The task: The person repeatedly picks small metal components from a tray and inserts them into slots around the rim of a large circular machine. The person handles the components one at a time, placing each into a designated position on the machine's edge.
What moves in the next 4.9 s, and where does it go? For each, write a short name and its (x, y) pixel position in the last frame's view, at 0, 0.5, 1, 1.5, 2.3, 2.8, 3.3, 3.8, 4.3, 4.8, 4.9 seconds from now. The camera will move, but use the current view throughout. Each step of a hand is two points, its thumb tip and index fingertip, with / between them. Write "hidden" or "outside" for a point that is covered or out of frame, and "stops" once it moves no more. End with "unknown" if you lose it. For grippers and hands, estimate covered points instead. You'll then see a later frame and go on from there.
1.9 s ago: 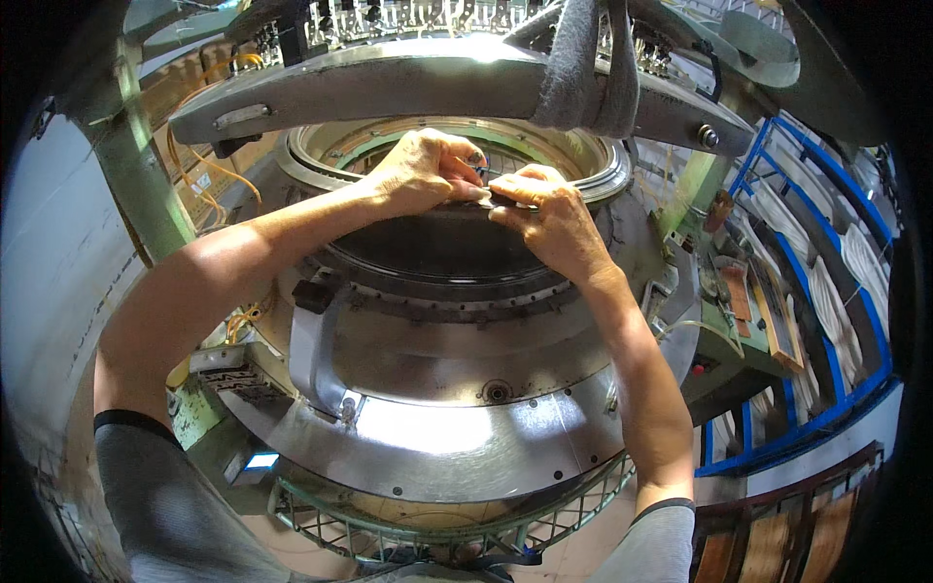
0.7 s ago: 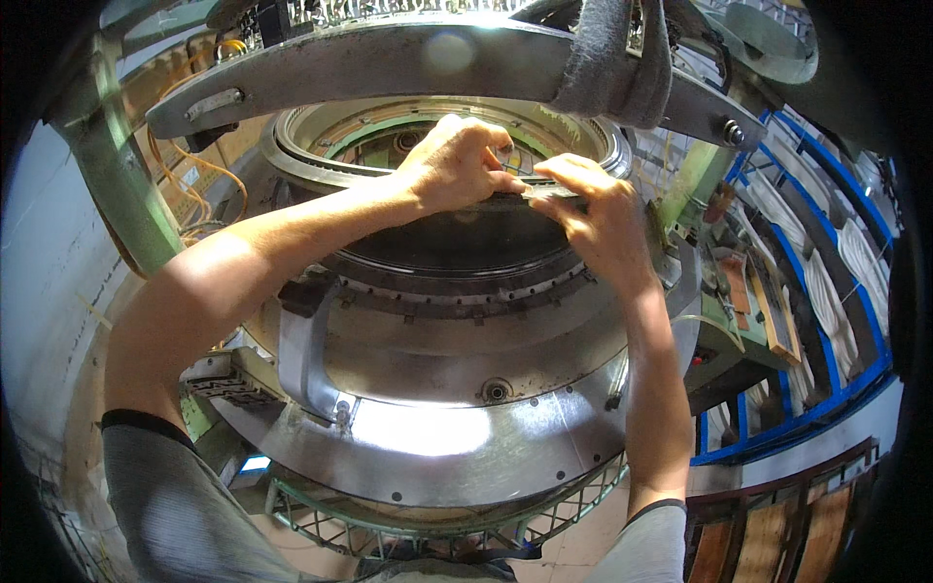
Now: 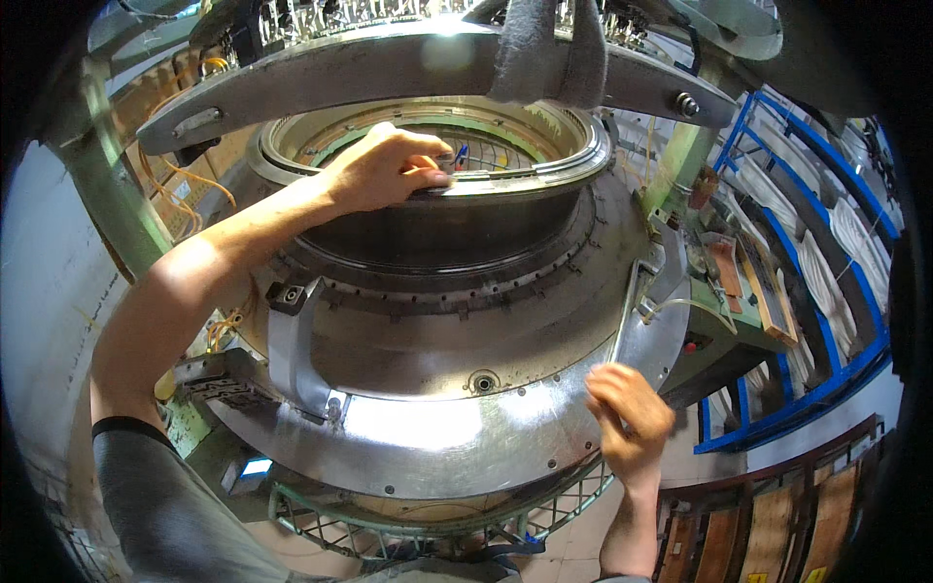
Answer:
bunch of small metal sinkers: hidden hidden hidden (760, 284) (758, 283) (738, 365) (583, 370) (470, 281) (447, 270) (451, 272) (459, 270)
left hand: (444, 179)/(450, 155) (403, 163)/(425, 139) (488, 358)/(492, 290) (618, 451)/(644, 416) (658, 439)/(662, 418) (737, 370)/(724, 357) (586, 422)/(592, 370) (478, 294)/(467, 258) (454, 278)/(443, 253) (451, 276)/(438, 253) (443, 268)/(432, 253)
right hand: (591, 400)/(596, 388) (640, 473)/(645, 463) (772, 343)/(772, 339) (763, 291)/(763, 280) (765, 291)/(762, 288) (753, 361)/(752, 354) (606, 409)/(596, 408) (483, 301)/(482, 291) (471, 286)/(469, 278) (468, 283)/(471, 283) (476, 270)/(477, 272)

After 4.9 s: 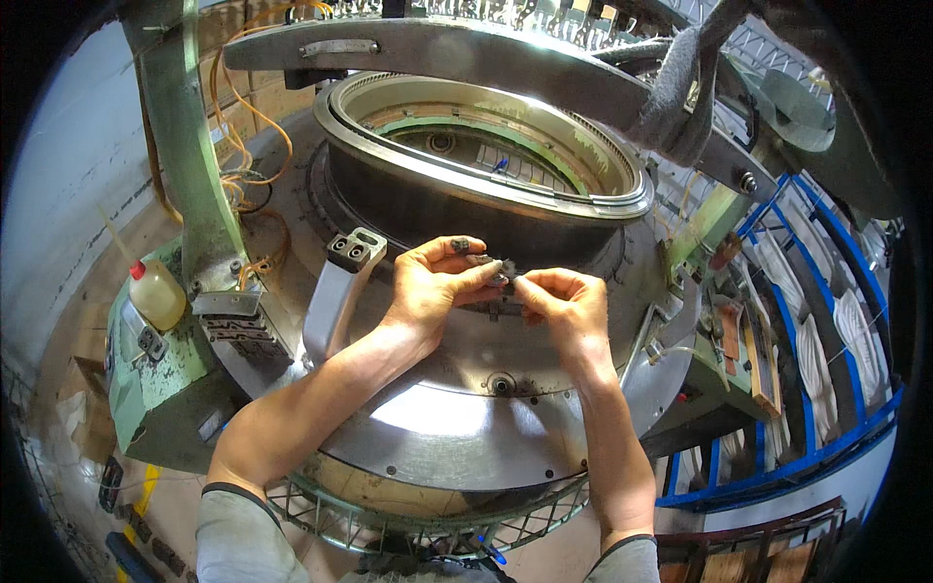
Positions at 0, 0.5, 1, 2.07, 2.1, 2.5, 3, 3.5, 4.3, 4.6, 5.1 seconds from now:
bunch of small metal sinkers: (504, 273) (495, 289) (491, 275) (499, 279) (500, 279) (499, 277) (500, 280) (500, 280) (553, 218) (575, 193) (559, 206)
left hand: (490, 267)/(482, 250) (493, 277)/(480, 267) (494, 284)/(489, 270) (503, 291)/(484, 275) (505, 292)/(485, 275) (500, 289)/(486, 274) (502, 294)/(487, 280) (500, 296)/(486, 282) (530, 269)/(528, 256) (576, 193)/(572, 186) (544, 182)/(554, 180)
right hand: (521, 276)/(519, 278) (509, 209)/(513, 218) (505, 211)/(511, 224) (520, 222)/(527, 198) (522, 223)/(529, 196) (496, 207)/(509, 177) (501, 207)/(507, 186) (512, 209)/(516, 188) (533, 260)/(529, 243) (580, 183)/(569, 170) (555, 195)/(551, 188)

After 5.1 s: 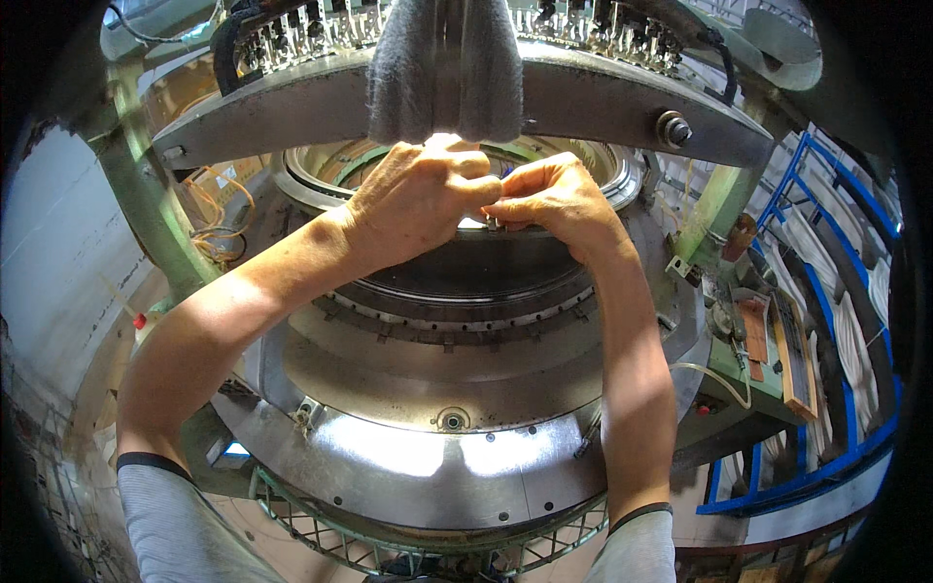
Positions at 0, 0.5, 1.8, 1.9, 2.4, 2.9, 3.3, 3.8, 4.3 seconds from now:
left hand: (469, 198)/(474, 193) (463, 198)/(479, 195) (475, 208)/(482, 208) (473, 207)/(488, 208) (482, 213)/(502, 214) (490, 216)/(492, 214) (493, 217)/(494, 214) (494, 214)/(491, 213) (513, 222)/(536, 218)
right hand: (488, 209)/(487, 202) (488, 208)/(488, 203) (498, 214)/(500, 205) (501, 214)/(500, 203) (510, 212)/(504, 202) (510, 213)/(503, 204) (509, 213)/(504, 202) (513, 213)/(507, 203) (523, 207)/(515, 199)

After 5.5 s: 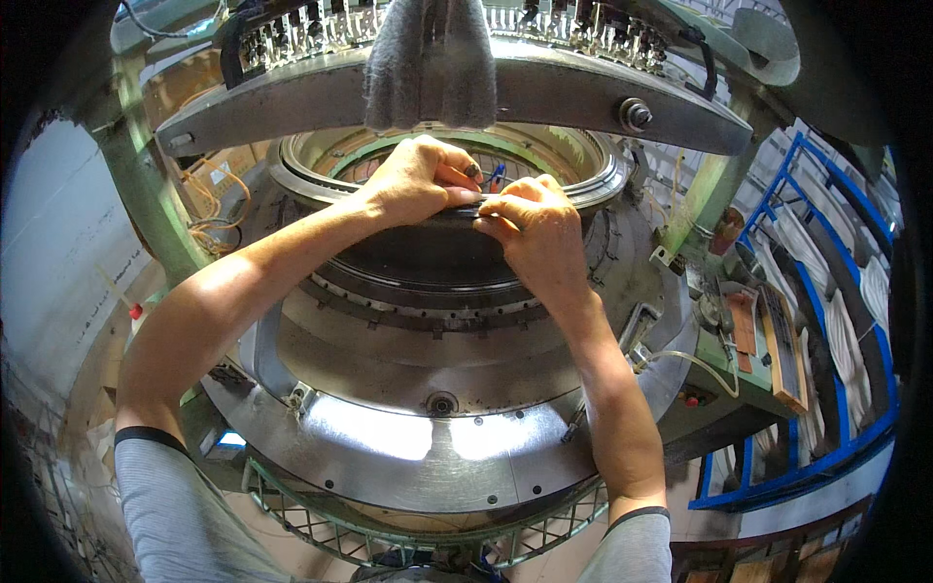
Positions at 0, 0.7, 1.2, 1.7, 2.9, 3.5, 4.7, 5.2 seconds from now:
left hand: (474, 198)/(475, 184) (469, 195)/(477, 182) (466, 194)/(480, 179) (476, 201)/(479, 177) (409, 172)/(415, 145) (688, 462)/(692, 437) (650, 485)/(646, 468) (652, 482)/(641, 466)
right hand: (480, 223)/(483, 214) (481, 225)/(483, 211) (478, 223)/(480, 192) (485, 225)/(492, 182) (701, 457)/(701, 452) (804, 400)/(804, 399) (771, 323)/(768, 314) (771, 326)/(771, 316)

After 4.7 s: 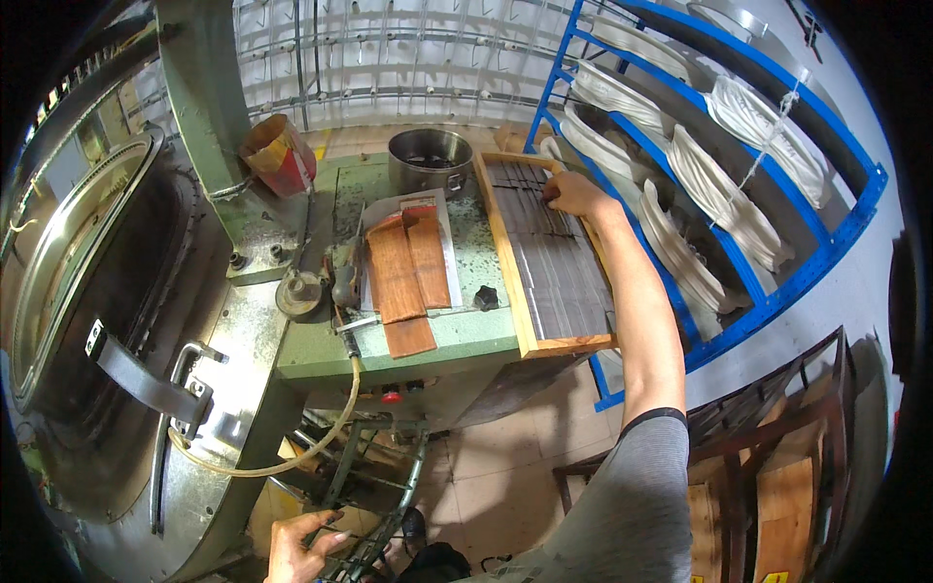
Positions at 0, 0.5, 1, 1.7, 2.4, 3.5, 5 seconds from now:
bunch of small metal sinkers: (547, 197) (547, 198) (548, 201) (555, 191) (360, 302) (96, 476) (87, 454)
left hand: (346, 538)/(334, 518) (345, 535)/(329, 515) (345, 535)/(330, 515) (341, 539)/(327, 520) (260, 520)/(266, 497) (101, 486)/(96, 479) (90, 467)/(86, 460)
right hand: (551, 205)/(544, 195) (553, 209)/(548, 196) (553, 210)/(550, 200) (551, 194)/(552, 188) (365, 311)/(373, 318) (90, 470)/(92, 466) (87, 454)/(91, 444)

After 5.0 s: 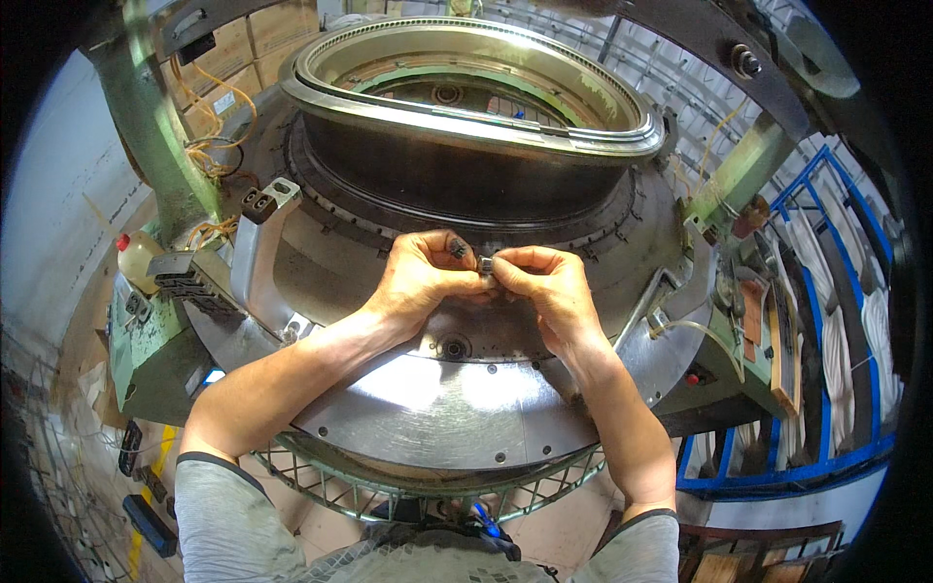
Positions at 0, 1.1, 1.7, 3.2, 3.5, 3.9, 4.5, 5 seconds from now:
single thin metal sinker: hidden (543, 164) (524, 145) (521, 142) (521, 140) hidden hidden hidden
right hand: (492, 265)/(492, 259) (547, 167)/(550, 164) (527, 158)/(545, 102) (524, 155)/(529, 125) (522, 155)/(527, 125) (511, 154)/(524, 127) (466, 168)/(470, 122) (519, 224)/(510, 208)

